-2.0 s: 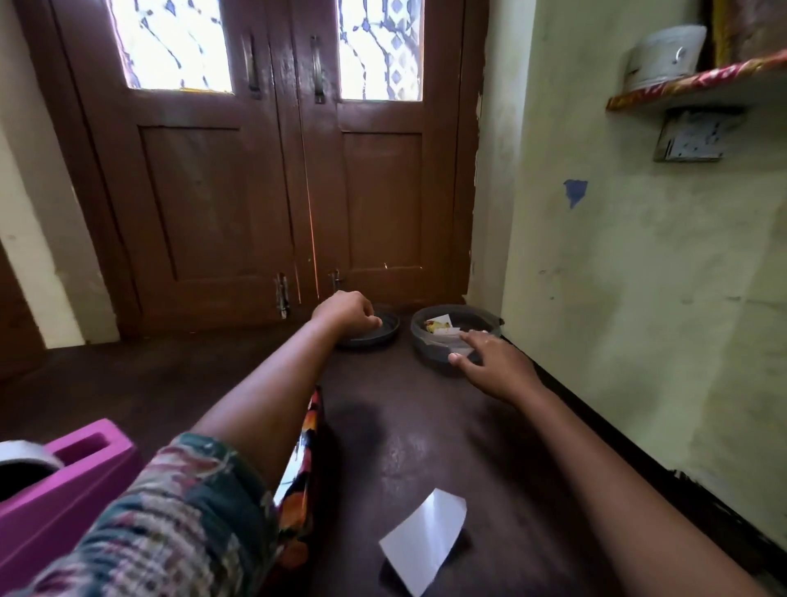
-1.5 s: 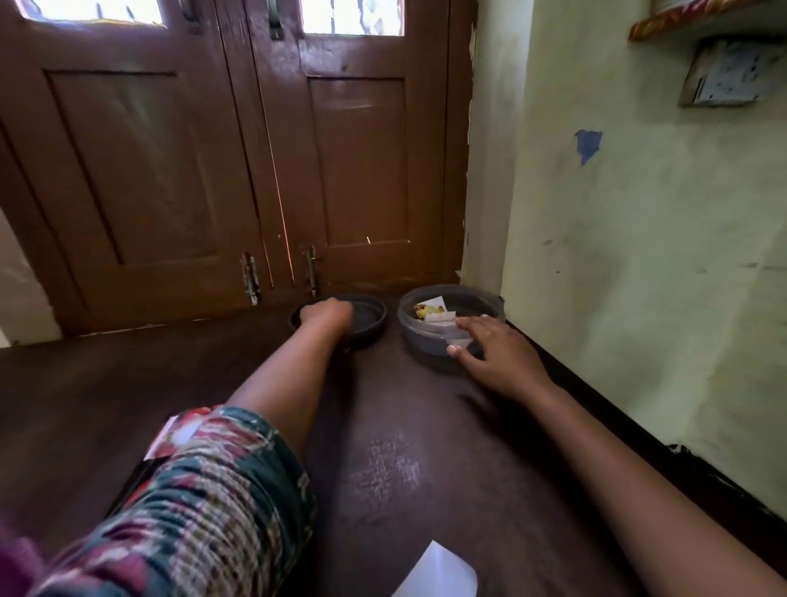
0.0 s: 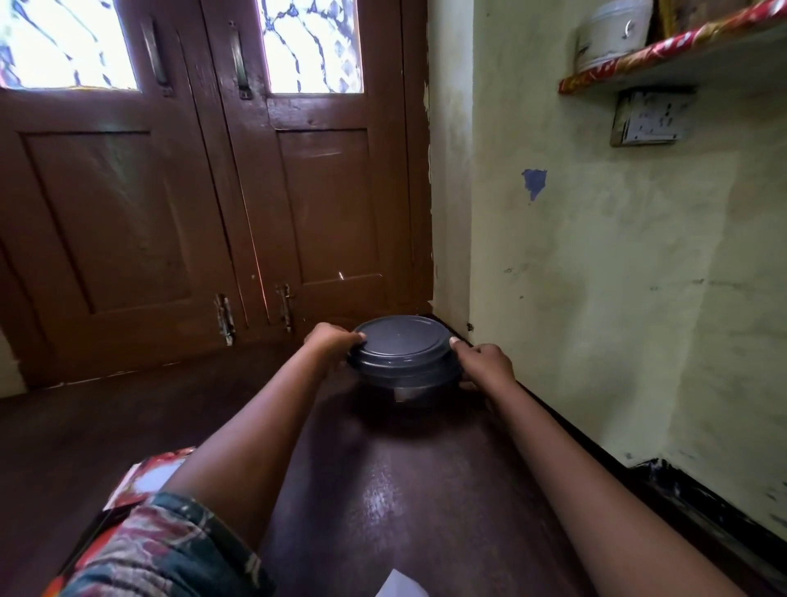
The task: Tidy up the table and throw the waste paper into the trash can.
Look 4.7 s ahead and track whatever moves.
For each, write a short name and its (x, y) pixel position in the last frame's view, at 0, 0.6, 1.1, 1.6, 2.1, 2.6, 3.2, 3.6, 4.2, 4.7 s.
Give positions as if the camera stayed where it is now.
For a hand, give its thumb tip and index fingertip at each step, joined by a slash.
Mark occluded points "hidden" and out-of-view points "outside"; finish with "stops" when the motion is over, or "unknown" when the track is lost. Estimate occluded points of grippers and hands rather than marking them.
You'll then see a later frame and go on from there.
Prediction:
dark grey round lid: (401, 340) (410, 345) (409, 347) (410, 346) (413, 346) (410, 347) (404, 332) (403, 321) stops
translucent grey round container: (407, 382) (411, 389) (411, 391) (411, 390) (411, 389) (412, 391) (403, 374) (402, 358) (408, 351) (408, 351)
left hand: (367, 338)/(358, 346) (374, 346)/(364, 356) (375, 352)/(365, 353) (375, 345)/(372, 344) (385, 328)/(393, 327) (386, 358)/(390, 349) (385, 361)/(383, 339) (374, 361)/(380, 332) (266, 403)/(277, 357) outside
right hand: (450, 335)/(456, 361) (440, 340)/(453, 347) (433, 342)/(454, 348) (435, 334)/(455, 343) (442, 333)/(457, 337) (432, 355)/(434, 333) (420, 363)/(413, 327) (414, 350)/(411, 315) (321, 388)/(331, 335) outside

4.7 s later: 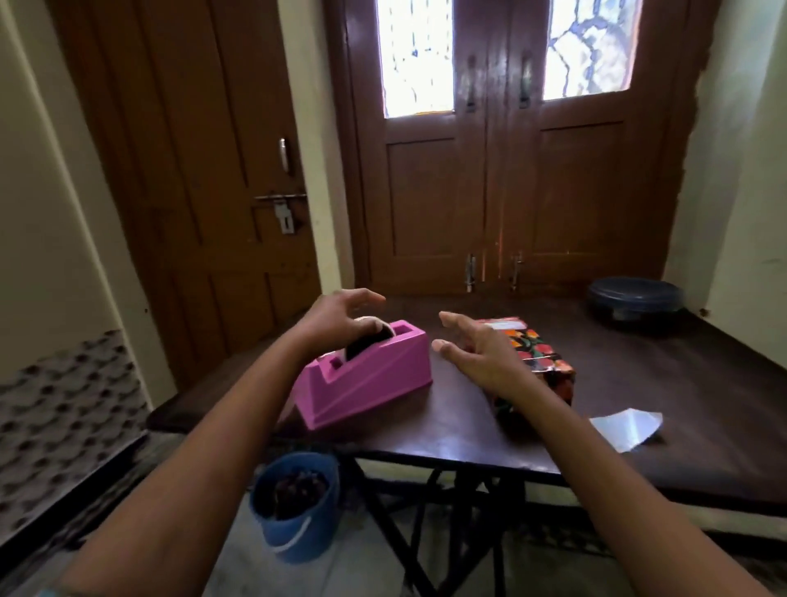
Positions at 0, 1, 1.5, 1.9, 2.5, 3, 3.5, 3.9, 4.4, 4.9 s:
pink tape dispenser: (365, 373) (319, 338) (308, 317) (305, 314) stops
tulip-patterned gift box: (535, 359) (535, 359) (535, 359) (535, 359) (535, 359) (535, 359) (512, 362) (506, 358) (481, 327) (466, 311)
left hand: (385, 322)/(387, 296) (307, 349)/(281, 333) (298, 326)/(273, 314) (300, 321)/(271, 312) (288, 325)/(271, 319) (366, 320)/(353, 303) (495, 348)/(474, 335) (500, 358)/(485, 349) (466, 313)/(456, 307) (454, 302)/(445, 294)
right hand: (431, 343)/(436, 311) (317, 334)/(348, 315) (306, 307)/(330, 298) (303, 302)/(322, 297) (310, 305)/(323, 303) (408, 309)/(421, 297) (557, 353)/(573, 340) (543, 358)/(530, 353) (486, 315)/(495, 315) (471, 298)/(482, 292)

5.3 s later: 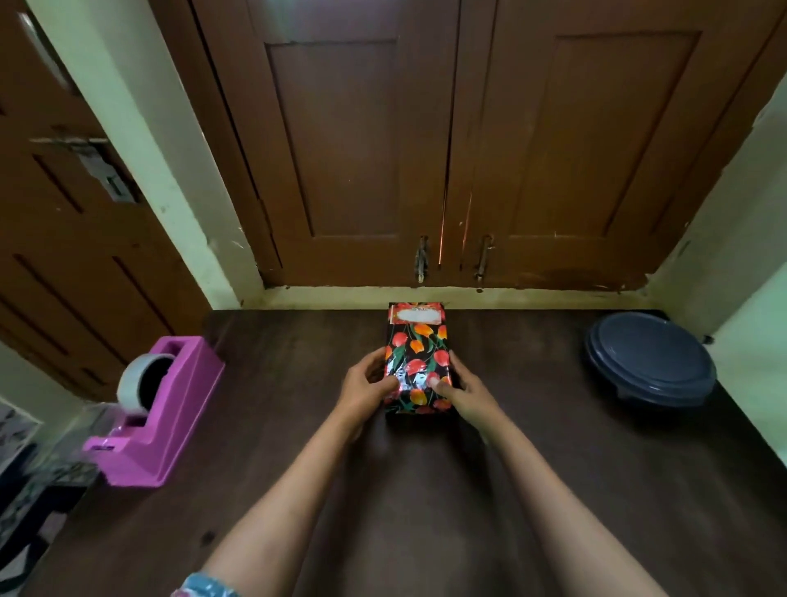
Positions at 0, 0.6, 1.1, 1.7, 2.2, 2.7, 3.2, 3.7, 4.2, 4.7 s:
white paper scrap: outside outside outside outside (359, 507) (234, 532) (64, 565) outside outside (73, 500)
left hand: (396, 385)/(387, 351) (397, 434)/(387, 410) outside outside (344, 529)/(346, 499) (220, 556)/(232, 545) (48, 589)/(58, 570) outside outside (57, 510)/(71, 500)
right hand: (424, 377)/(439, 347) (463, 454)/(472, 420) outside outside (439, 560)/(435, 509) (311, 544)/(313, 485) (143, 567)/(165, 494) outside outside (89, 507)/(122, 489)

